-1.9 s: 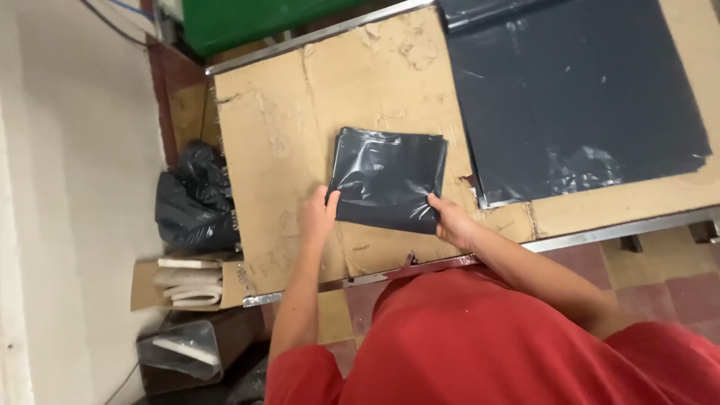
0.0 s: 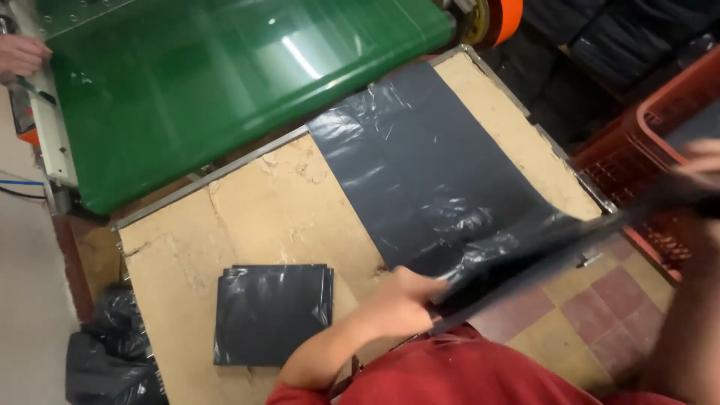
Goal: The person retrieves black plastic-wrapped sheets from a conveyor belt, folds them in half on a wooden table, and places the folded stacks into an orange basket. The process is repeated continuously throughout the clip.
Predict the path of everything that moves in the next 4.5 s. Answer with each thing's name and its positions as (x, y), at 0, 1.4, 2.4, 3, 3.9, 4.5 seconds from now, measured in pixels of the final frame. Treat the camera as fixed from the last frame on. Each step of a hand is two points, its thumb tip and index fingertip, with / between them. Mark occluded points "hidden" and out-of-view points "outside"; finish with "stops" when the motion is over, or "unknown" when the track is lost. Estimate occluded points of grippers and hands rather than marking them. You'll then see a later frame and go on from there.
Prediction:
black plastic sheet bundle: (450, 197) (402, 162) (438, 192) (447, 191) (480, 186) (458, 200)
left hand: (443, 306)/(444, 306) (333, 145)/(317, 143) (353, 186)/(366, 189) (432, 274)/(423, 273) (439, 168)/(420, 170) (413, 221)/(387, 223)
right hand: (659, 162)/(658, 162) (424, 79)/(441, 69) (519, 183)/(512, 180) (438, 264)/(427, 230) (506, 206)/(500, 219) (474, 198)/(477, 187)

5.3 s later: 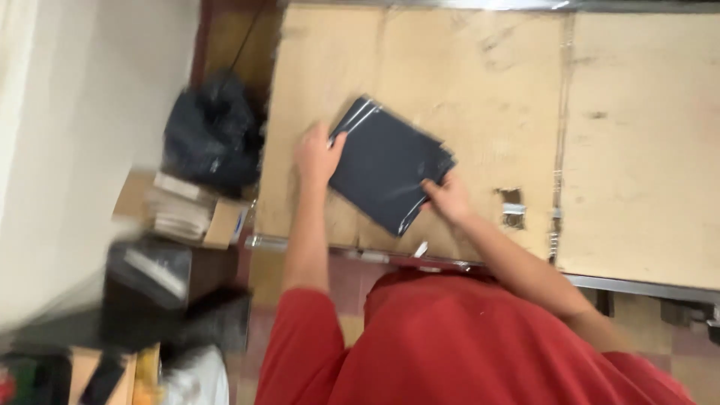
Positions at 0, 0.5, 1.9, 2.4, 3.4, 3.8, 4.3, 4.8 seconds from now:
black plastic sheet bundle: (389, 164) (437, 176) outside outside hidden hidden hidden hidden
left hand: (346, 133)/(327, 134) (406, 140)/(397, 127) (532, 169)/(522, 153) (450, 166)/(443, 151) (386, 139)/(384, 142) stops
right hand: (422, 178)/(423, 175) (453, 170)/(482, 117) outside outside (569, 173)/(608, 155) (569, 173)/(609, 155) (572, 170)/(612, 152) (574, 168)/(611, 152)

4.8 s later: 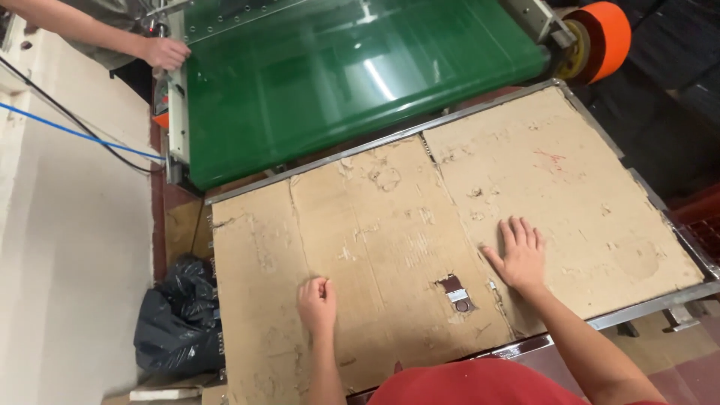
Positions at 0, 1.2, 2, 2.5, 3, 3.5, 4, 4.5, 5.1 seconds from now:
black plastic sheet bundle: hidden hidden (272, 7) (272, 7) (296, 129) (297, 306) (332, 225) (328, 234) (329, 235)
black plastic sheet bundle: hidden hidden hidden (431, 37) (464, 96) (487, 167) stops
left hand: (326, 283)/(326, 288) (327, 286)/(328, 291) (321, 181)/(321, 186) (290, 158)/(306, 160) (285, 214)/(296, 210) outside (278, 280)/(257, 287) (292, 326)/(286, 335) (290, 322)/(283, 321)
right hand: (481, 247)/(503, 221) (484, 251)/(504, 225) (463, 141)/(461, 145) (460, 105)/(450, 113) (506, 184)/(506, 188) (423, 306)/(423, 290) (404, 225)/(413, 219) (421, 268)/(427, 265) (420, 258)/(432, 250)

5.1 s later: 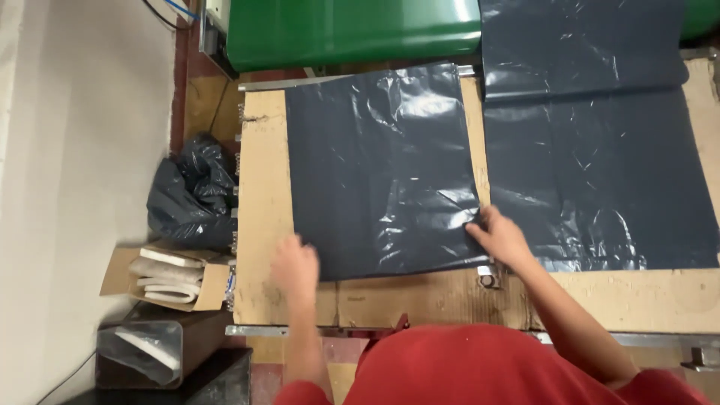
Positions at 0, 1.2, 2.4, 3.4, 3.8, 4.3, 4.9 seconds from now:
black plastic sheet bundle: (385, 174) (385, 219) (387, 260) (360, 229) stops
black plastic sheet bundle: (596, 129) (596, 129) (596, 129) (603, 100) (609, 99) (633, 123) (635, 215)
left hand: (312, 246)/(306, 242) (288, 175)/(297, 178) (364, 249)/(372, 273) (546, 259)/(550, 212) (529, 276)/(555, 214) (556, 258)/(581, 252) (622, 272)/(590, 235)
right hand: (467, 223)/(482, 216) (480, 226)/(464, 230) (405, 312)/(393, 291) (674, 206)/(716, 209) (712, 164)/(719, 160) outside outside

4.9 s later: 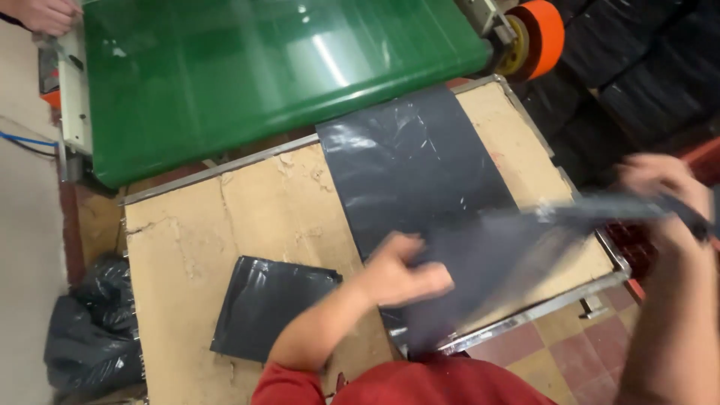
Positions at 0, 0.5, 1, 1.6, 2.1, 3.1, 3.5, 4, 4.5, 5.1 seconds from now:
black plastic sheet bundle: (450, 219) (418, 203) (407, 200) (421, 219) (432, 229) (438, 222) (467, 245) (482, 232) (485, 248) (280, 303)
left hand: (442, 271)/(423, 247) (338, 159)/(331, 166) (332, 148)/(319, 146) (408, 210)/(407, 188) (347, 249)/(358, 232) (404, 298)/(398, 281) (450, 225)/(452, 242) (437, 207)/(424, 208) (433, 246)/(434, 254) (216, 310)/(202, 324)
right hand: (631, 186)/(629, 191) (452, 129)/(466, 110) (445, 112)/(460, 98) (481, 149)/(484, 138) (512, 220)/(506, 217) (437, 265)/(436, 220) (482, 300)/(476, 306) (514, 255)/(509, 274) (498, 263)/(509, 255) (309, 319)/(316, 307)

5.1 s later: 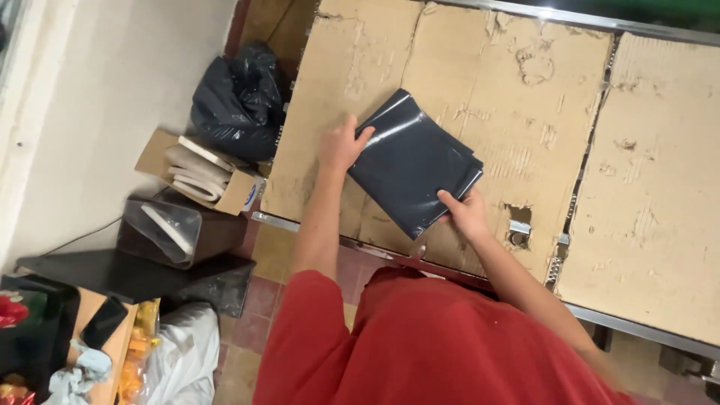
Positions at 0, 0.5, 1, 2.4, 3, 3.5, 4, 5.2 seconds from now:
black plastic sheet bundle: (414, 164) (412, 176) (569, 217) outside outside hidden hidden hidden
left hand: (374, 130)/(354, 134) (399, 141)/(390, 118) (594, 206)/(618, 194) (659, 249)/(652, 240) (612, 225)/(608, 217) (443, 186)/(437, 182) (414, 176)/(410, 178) (431, 158)/(423, 165)
right hand: (441, 191)/(450, 186) (459, 186)/(498, 165) (626, 245)/(628, 225) outside outside (636, 215)/(662, 199) (577, 201)/(606, 186) (575, 200)/(607, 184)

